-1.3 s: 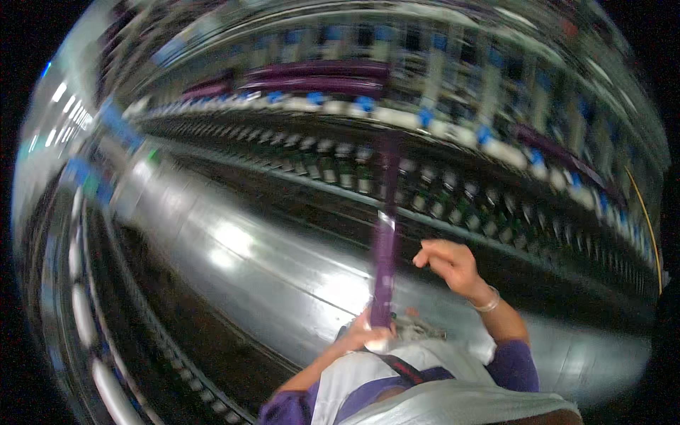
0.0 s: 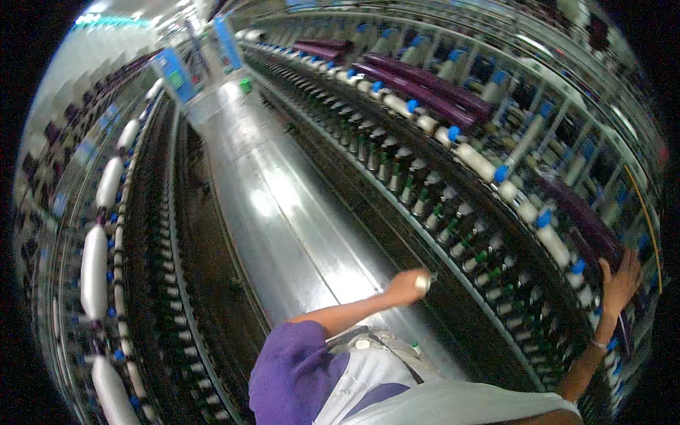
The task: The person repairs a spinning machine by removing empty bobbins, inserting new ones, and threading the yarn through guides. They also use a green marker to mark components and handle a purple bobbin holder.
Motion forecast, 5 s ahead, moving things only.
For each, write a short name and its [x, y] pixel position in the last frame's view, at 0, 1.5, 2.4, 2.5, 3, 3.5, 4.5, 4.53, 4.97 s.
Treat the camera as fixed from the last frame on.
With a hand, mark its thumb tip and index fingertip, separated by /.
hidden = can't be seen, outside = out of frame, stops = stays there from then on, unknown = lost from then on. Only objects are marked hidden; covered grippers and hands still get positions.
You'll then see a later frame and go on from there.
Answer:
purple bobbin tube: hidden [149, 101] [149, 102] [148, 103] [184, 96] [183, 95] [183, 88] [181, 88] [166, 95]
white roving remnant: hidden [146, 106] [145, 108] [145, 109] [197, 94] [197, 90] [171, 86] [169, 84] [156, 93]
left hand: [421, 293]/[425, 282] [243, 159]/[244, 153] [146, 118]/[139, 121] [146, 117]/[140, 122] [187, 97]/[188, 100] [193, 95]/[192, 99] [174, 97]/[169, 100] [172, 95]/[167, 97] [158, 99]/[152, 102]
right hand: [611, 264]/[627, 252] [275, 141]/[276, 143] [240, 106]/[242, 107] [234, 103]/[236, 104] [198, 92]/[195, 93] [203, 93]/[203, 95] [199, 96]/[198, 94] [199, 97]/[197, 95] [179, 105]/[179, 102]

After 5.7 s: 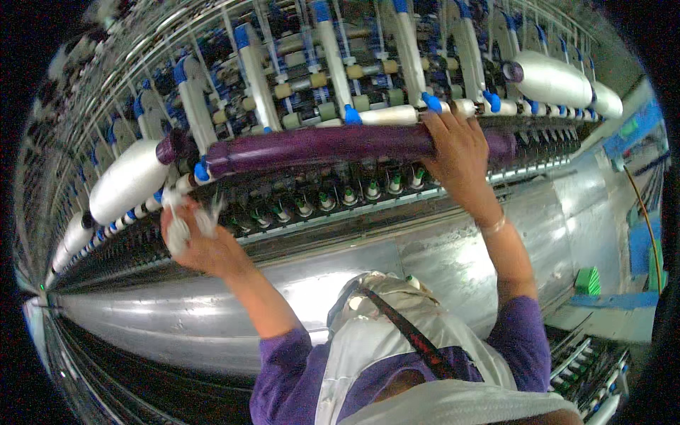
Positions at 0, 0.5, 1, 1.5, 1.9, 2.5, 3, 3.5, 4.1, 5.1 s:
purple bobbin tube: [356, 143] [349, 89] [336, 74] hidden hidden hidden hidden hidden hidden hidden
left hand: [188, 208]/[180, 201] [355, 286]/[363, 285] [436, 269]/[439, 270] [507, 258]/[501, 258] [584, 225]/[585, 225] [578, 202]/[576, 202] [613, 215]/[612, 215] [632, 265]/[630, 267] [632, 315]/[631, 316] [604, 394]/[601, 395]
right hand: [416, 152]/[421, 118] [447, 123]/[443, 97] [498, 336]/[493, 338] [512, 317]/[506, 330] [554, 295]/[554, 295] [596, 272]/[594, 272] [616, 263]/[614, 264] [626, 288]/[624, 290] [611, 330]/[611, 330] [590, 396]/[590, 395]

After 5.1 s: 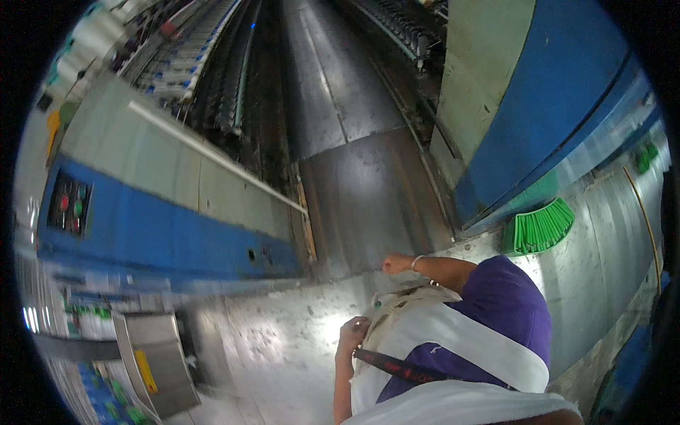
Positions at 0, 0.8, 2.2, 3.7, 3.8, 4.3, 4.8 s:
left hand: [366, 326]/[367, 319] [330, 134]/[332, 131] [348, 52]/[356, 51] [347, 84]/[350, 86] [343, 80]/[346, 83] [311, 35]/[314, 37] [304, 23]/[304, 25]
right hand: [385, 268]/[388, 269] [403, 138]/[404, 140] outside [445, 4]/[449, 3] outside [339, 21]/[341, 20] [327, 14]/[327, 13]

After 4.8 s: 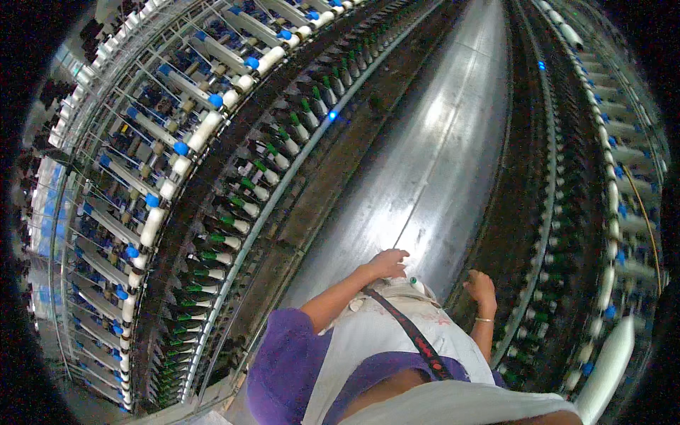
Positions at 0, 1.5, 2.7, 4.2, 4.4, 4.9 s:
full white roving bobbin on purple tube: [571, 35] hidden hidden [578, 50] [578, 54] [597, 83]
left hand: [402, 271]/[404, 259] [238, 36]/[234, 36] [262, 33]/[258, 28] [559, 40]/[562, 42] [568, 32]/[572, 39] [578, 50]/[580, 52]
right hand: [464, 285]/[469, 272] [283, 40]/[270, 42] [421, 101]/[417, 99] [579, 54]/[581, 56] [579, 60]/[587, 55] [601, 86]/[606, 79]

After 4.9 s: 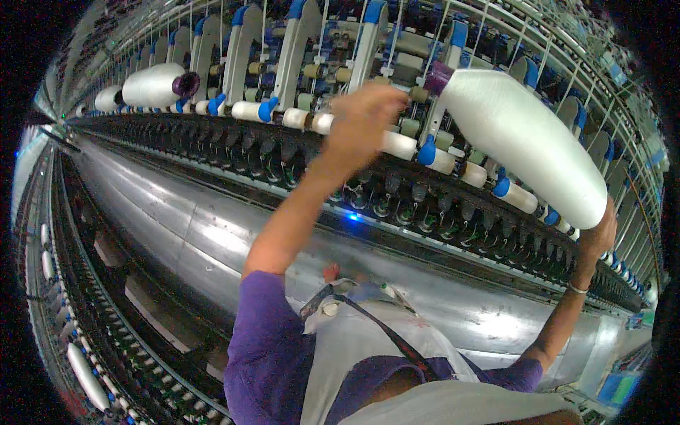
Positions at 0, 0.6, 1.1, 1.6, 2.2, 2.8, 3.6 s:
full white roving bobbin on purple tube: [526, 143] [513, 149] stops
left hand: [397, 105]/[404, 98] [352, 32]/[355, 27] [379, 25]/[387, 14] [358, 22]/[364, 8] [402, 54]/[409, 42] [333, 44]/[354, 28] [329, 98]/[347, 90]
right hand: [591, 205]/[605, 190] [586, 237]/[603, 220] [388, 170]/[379, 157] [403, 125]/[389, 101] [376, 154]/[369, 140] [324, 264]/[326, 269] [345, 251]/[346, 244]

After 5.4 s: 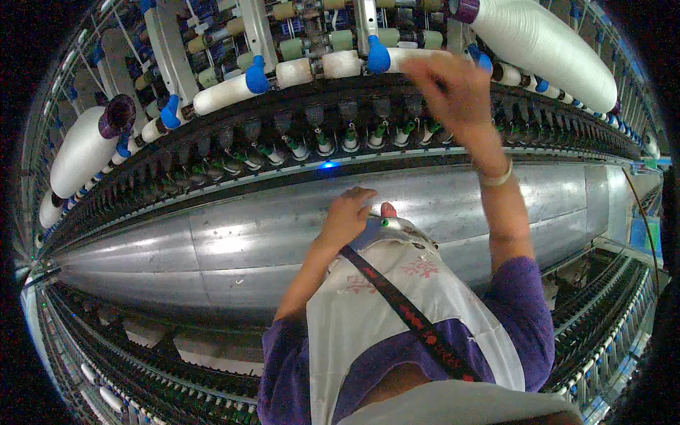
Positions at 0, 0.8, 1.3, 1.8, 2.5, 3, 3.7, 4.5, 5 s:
green spindle bobbin with white yarn: [272, 152] [272, 152] [269, 154] [273, 270] [376, 257] [357, 262] [383, 286] [370, 279] [376, 277]
left hand: [367, 209]/[373, 193] [335, 177]/[331, 160] [320, 122]/[314, 118] [217, 209]/[232, 224] [332, 235]/[312, 220] [310, 232]/[304, 224] [326, 236]/[316, 233] [315, 245]/[314, 244] [337, 251]/[325, 245]
right hand: [403, 85]/[403, 79] [343, 32]/[351, 22] [345, 29]/[360, 27] [323, 70]/[336, 63] [395, 234]/[381, 228] [401, 225]/[403, 229] [384, 246]/[381, 241] [393, 227]/[386, 227] [377, 248]/[374, 245]

